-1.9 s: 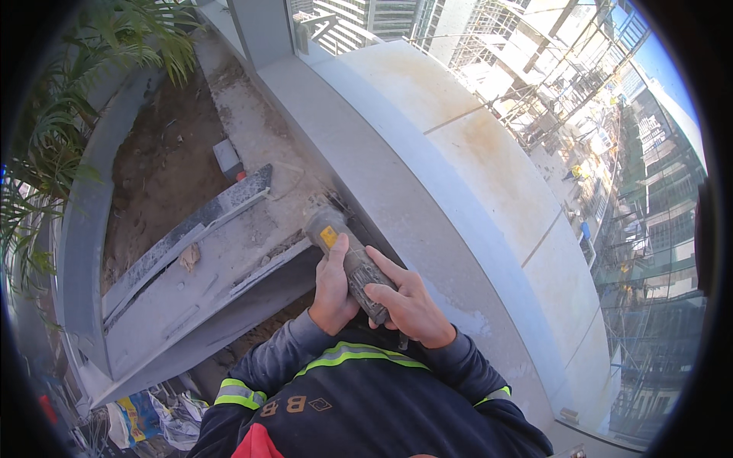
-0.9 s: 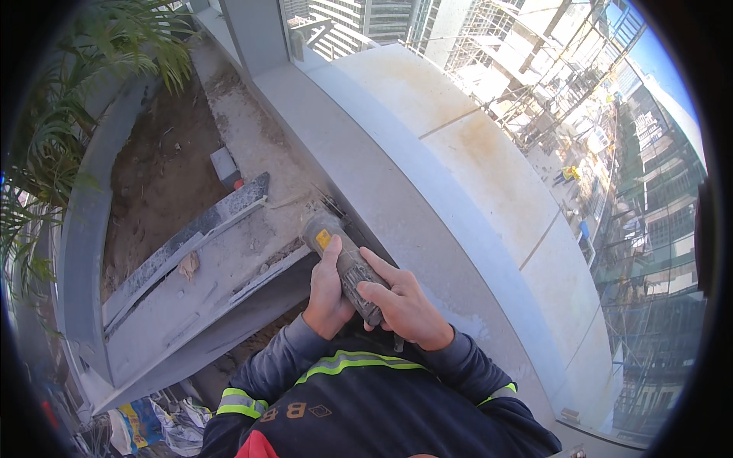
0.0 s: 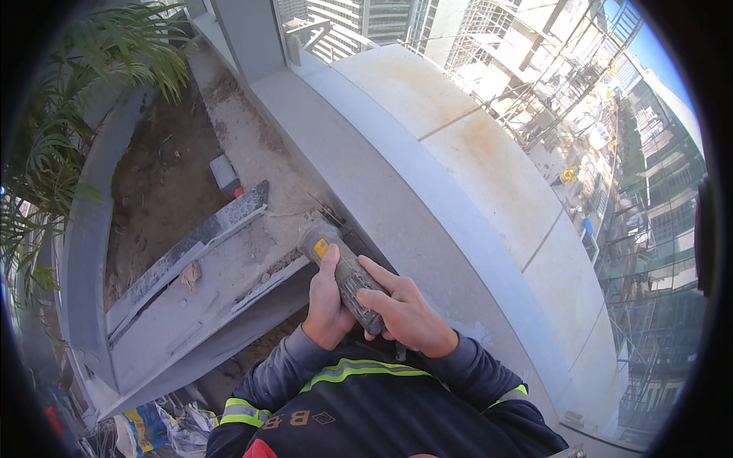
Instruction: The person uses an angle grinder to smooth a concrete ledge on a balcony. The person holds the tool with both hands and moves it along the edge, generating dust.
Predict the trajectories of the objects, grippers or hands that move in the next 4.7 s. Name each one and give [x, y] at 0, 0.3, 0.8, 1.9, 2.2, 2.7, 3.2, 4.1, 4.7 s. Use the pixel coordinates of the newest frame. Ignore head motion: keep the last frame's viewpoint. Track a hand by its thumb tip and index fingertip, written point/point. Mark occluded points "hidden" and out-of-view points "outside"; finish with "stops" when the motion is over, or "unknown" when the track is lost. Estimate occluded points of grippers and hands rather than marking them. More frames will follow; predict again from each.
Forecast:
right hand: [362, 293]/[360, 263] [362, 289]/[361, 259] [362, 286]/[363, 256] [363, 291]/[362, 258] [363, 291]/[363, 260] [355, 304]/[357, 265] stops

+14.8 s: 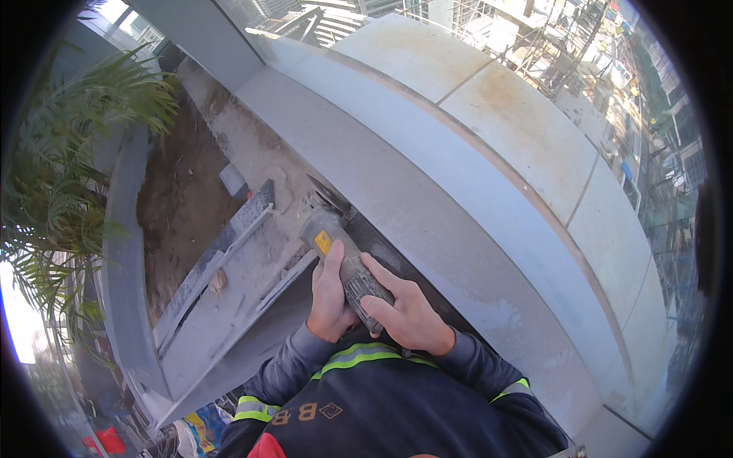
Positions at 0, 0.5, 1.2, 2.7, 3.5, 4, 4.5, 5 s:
right hand: [365, 302]/[364, 259] [364, 301]/[363, 260] [360, 301]/[359, 257] [363, 293]/[365, 256] [360, 292]/[362, 253] [362, 294]/[364, 255] [358, 295]/[363, 255] [362, 285]/[364, 247]

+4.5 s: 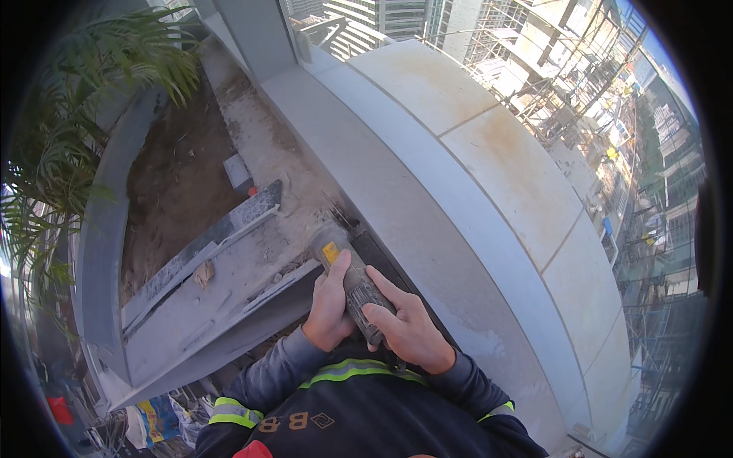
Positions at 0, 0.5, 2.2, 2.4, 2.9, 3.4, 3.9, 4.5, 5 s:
right hand: [366, 311]/[369, 273] [372, 302]/[373, 266] [360, 327]/[365, 280] [361, 326]/[365, 280] stops

